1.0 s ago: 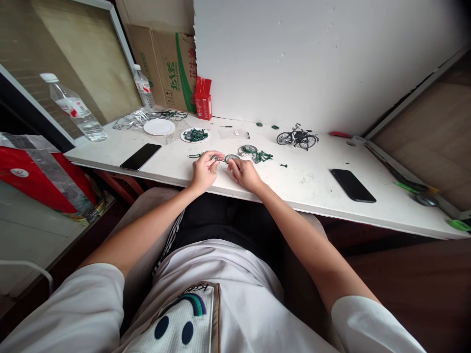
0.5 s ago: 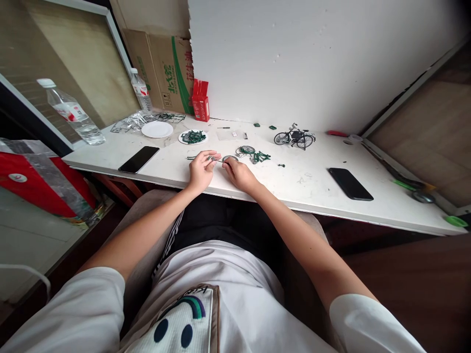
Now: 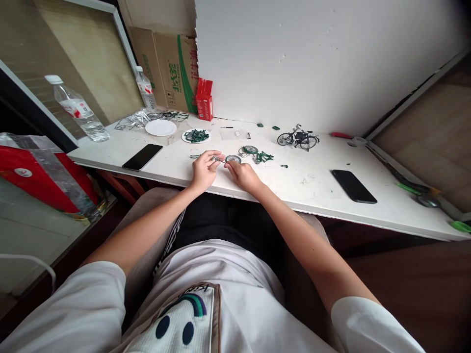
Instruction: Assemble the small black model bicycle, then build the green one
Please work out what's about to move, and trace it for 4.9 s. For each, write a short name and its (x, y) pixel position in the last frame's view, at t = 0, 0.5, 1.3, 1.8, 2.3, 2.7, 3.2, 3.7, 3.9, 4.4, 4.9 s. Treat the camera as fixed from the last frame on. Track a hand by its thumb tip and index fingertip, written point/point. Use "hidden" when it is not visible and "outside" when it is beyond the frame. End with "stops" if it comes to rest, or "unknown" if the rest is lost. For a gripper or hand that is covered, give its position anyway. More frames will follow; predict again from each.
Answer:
small silver model bicycle part: (219, 160) (218, 161) (220, 156) (224, 154) (233, 144) (242, 137) (241, 139) (244, 138) (244, 141) (223, 134) (222, 134)
small thin screwdriver: (224, 162) (225, 163) (239, 150) (243, 147) (255, 133) (264, 125) (259, 124) (266, 120) (253, 126) (242, 132) (241, 135)
left hand: (221, 162)/(220, 155) (218, 161)/(219, 154) (224, 157)/(218, 143) (225, 155)/(225, 146) (231, 149)/(235, 144) (234, 140)/(241, 136) (235, 143)/(237, 136) (239, 144)/(241, 139) (238, 154)/(241, 145) (229, 135)/(229, 137) (230, 139)/(227, 137)
right hand: (227, 166)/(227, 169) (223, 159)/(222, 172) (227, 157)/(238, 160) (228, 157)/(244, 158) (237, 144)/(256, 146) (242, 137)/(262, 139) (241, 138)/(261, 139) (244, 134)/(262, 136) (239, 140)/(251, 136) (252, 132)/(242, 127) (250, 136)/(240, 132)

